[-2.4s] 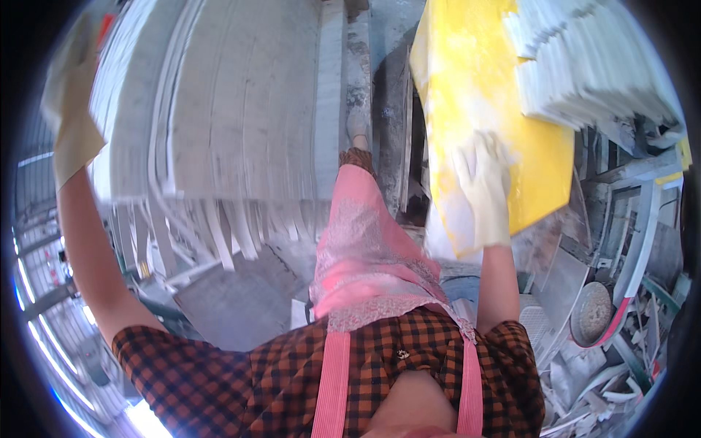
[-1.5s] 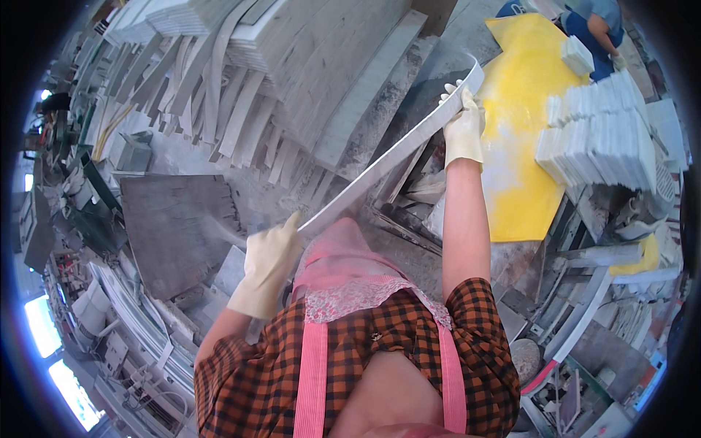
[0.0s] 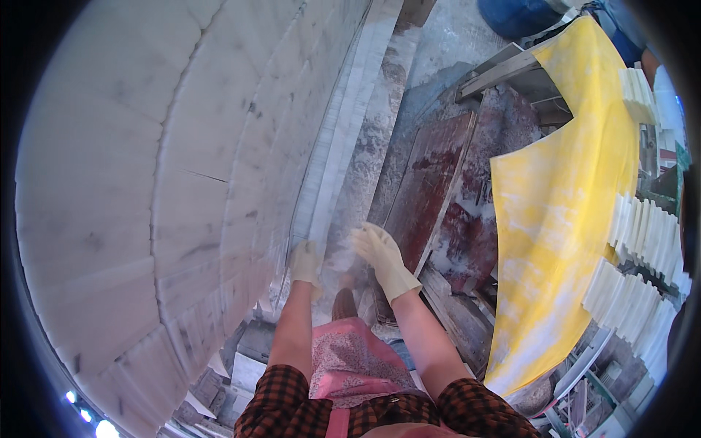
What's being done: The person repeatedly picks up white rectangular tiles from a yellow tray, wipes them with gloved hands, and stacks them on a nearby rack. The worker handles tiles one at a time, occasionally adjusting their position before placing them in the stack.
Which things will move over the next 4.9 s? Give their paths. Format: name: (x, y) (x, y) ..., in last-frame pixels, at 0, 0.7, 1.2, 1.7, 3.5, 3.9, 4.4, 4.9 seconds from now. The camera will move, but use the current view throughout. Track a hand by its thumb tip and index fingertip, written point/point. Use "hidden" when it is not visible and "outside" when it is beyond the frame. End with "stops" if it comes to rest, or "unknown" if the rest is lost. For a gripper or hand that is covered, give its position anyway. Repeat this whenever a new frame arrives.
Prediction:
small bunch of white tiles: hidden hidden hidden hidden (552, 387) (566, 376) (568, 370) (575, 370)
left hand: (309, 240)/(309, 243) (305, 268)/(299, 261) (312, 260)/(307, 253) (329, 277)/(337, 279) (544, 327)/(545, 312) (550, 336)/(548, 329) (549, 331)/(552, 322) (552, 379)/(556, 359)
right hand: (368, 226)/(361, 223) (376, 249)/(368, 245) (382, 272)/(375, 267) (346, 345)/(327, 326) (543, 391)/(558, 387) (555, 381)/(573, 375) (557, 374)/(576, 368) (576, 380)/(579, 365)

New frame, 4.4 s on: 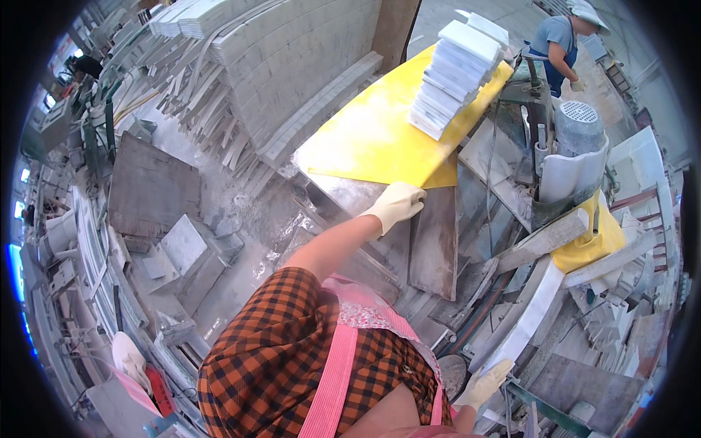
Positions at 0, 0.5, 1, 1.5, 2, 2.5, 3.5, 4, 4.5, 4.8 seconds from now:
small bunch of white tiles: (498, 365) (455, 230) (367, 155) (348, 135) (338, 128) (351, 141) (363, 139) (369, 139) (356, 149) (360, 152)
small bunch of white tiles: hidden hidden hidden (512, 347) (506, 347) (523, 325) (402, 165) (375, 139) (363, 149) (368, 151)
left hand: (421, 204)/(423, 196) (407, 200)/(410, 188) (380, 163)/(362, 148) (359, 141)/(359, 139) (351, 131)/(348, 126) (362, 141)/(353, 139) (390, 146)/(385, 151) (384, 152)/(374, 138) (368, 142)/(362, 131) (372, 145)/(364, 130)
right hand: (482, 371)/(510, 360) (459, 239)/(464, 235) (350, 176)/(373, 161) (493, 344)/(503, 341) (492, 349)/(516, 343) (506, 338)/(530, 323) (402, 158)/(417, 159) (396, 176)/(400, 167) (535, 291)/(544, 296) (541, 261)/(552, 267)

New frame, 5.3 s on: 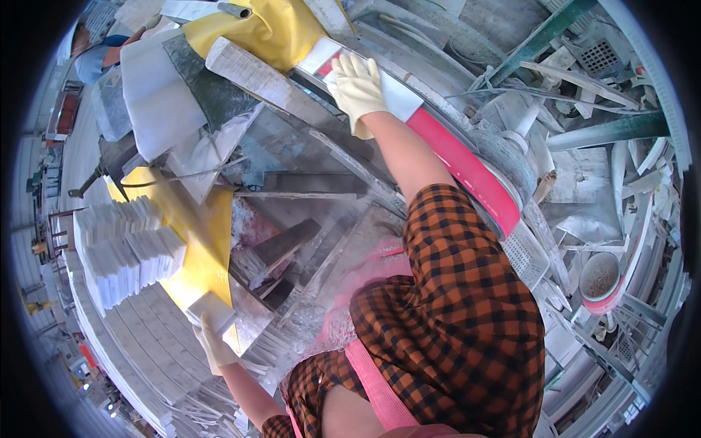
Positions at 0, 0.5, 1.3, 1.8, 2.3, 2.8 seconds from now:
small bunch of white tiles: (211, 318) (211, 315) (210, 311) (211, 314) (213, 310) (209, 293)
small bunch of white tiles: (211, 310) (210, 308) (209, 304) (210, 307) (210, 304) (205, 290)
small bunch of white tiles: (375, 88) (398, 111) (403, 115) (391, 107) (375, 91) (220, 272)
right hand: (331, 85)/(336, 62) (420, 119)/(417, 85) (426, 142)/(412, 112) (399, 120)/(386, 95) (378, 102)/(380, 84) (214, 277)/(213, 260)

